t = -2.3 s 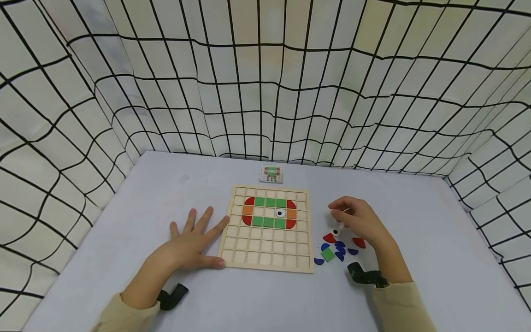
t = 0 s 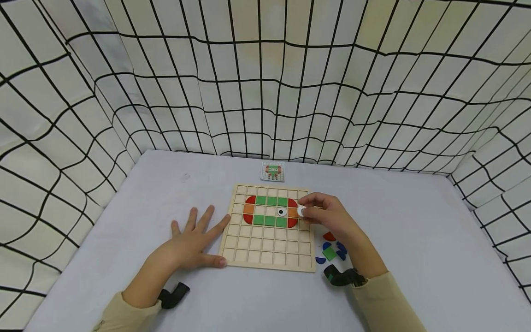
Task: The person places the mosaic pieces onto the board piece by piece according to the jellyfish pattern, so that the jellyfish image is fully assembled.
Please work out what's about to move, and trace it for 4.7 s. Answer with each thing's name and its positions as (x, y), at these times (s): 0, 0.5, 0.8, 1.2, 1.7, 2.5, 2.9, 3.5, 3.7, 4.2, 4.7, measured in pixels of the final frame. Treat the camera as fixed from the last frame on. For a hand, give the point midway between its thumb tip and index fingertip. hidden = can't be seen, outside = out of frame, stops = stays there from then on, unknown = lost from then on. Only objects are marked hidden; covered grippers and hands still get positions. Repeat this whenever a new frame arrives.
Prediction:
white eye tile: (301, 210) (278, 203) (262, 206) (260, 209) stops
right hand: (289, 207) (266, 200) (253, 202) (250, 205) (251, 208) (272, 200) (302, 207) (330, 220) (337, 221) (350, 224) (341, 231)

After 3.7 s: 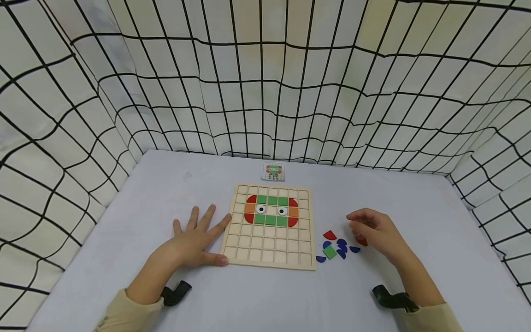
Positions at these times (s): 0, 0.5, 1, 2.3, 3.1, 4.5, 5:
green square tile: (329, 252) (329, 252) (329, 252) (329, 249) (300, 235) (269, 231) (269, 231)
right hand: (337, 220) (349, 223) (341, 230) (319, 251) (291, 231) (260, 230) (278, 223)

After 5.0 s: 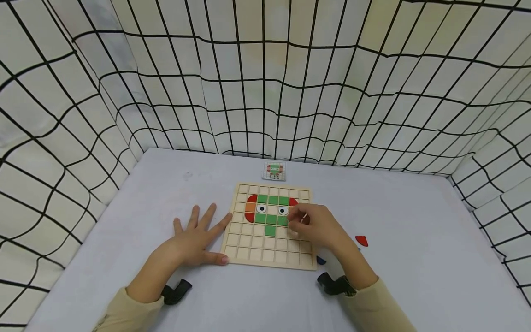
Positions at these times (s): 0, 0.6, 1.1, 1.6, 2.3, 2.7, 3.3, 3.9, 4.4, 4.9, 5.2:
red quarter-circle tile: (330, 234) (330, 234) (330, 233) (329, 233) (326, 224) (314, 220) (300, 224) (284, 227) (281, 232) stops
right hand: (279, 223) (309, 216) (316, 235) (318, 235) (314, 222) (305, 217) (291, 220) (273, 224) (268, 227) (268, 230) (267, 233)

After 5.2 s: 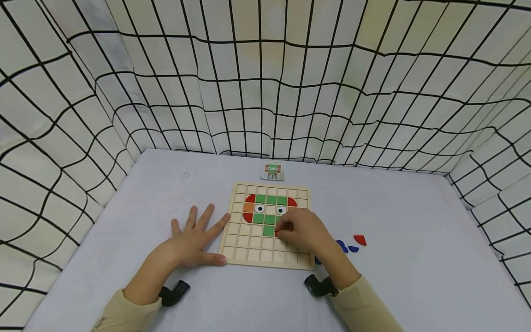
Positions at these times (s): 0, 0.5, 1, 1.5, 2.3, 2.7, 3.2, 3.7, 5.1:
red quarter-circle tile: (360, 240) (360, 240) (360, 240) (360, 240) (360, 239) (346, 226) (317, 224) (293, 222) (257, 228)
right hand: (266, 233) (281, 219) (322, 215) (346, 229) (345, 237) (330, 226) (307, 220) (282, 218) (246, 225)

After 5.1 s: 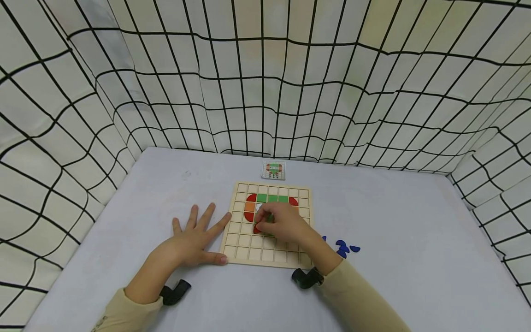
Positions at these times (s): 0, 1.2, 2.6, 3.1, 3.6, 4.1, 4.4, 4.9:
blue semicircle tile: (354, 249) (354, 249) (354, 249) (352, 248) (345, 238) (306, 235) (295, 231) (284, 227)
right hand: (247, 224) (254, 224) (343, 233) (338, 250) (334, 237) (297, 233) (284, 229) (273, 225)

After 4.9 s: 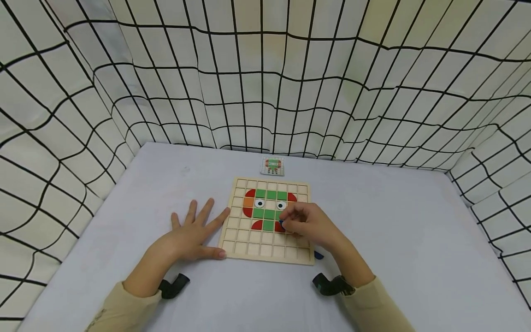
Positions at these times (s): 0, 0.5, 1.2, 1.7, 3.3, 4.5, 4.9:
blue semicircle tile: (282, 223) (279, 233) (280, 239) stops
right hand: (272, 221) (270, 233) (272, 237) (272, 237) (311, 213) (324, 231) (324, 234)

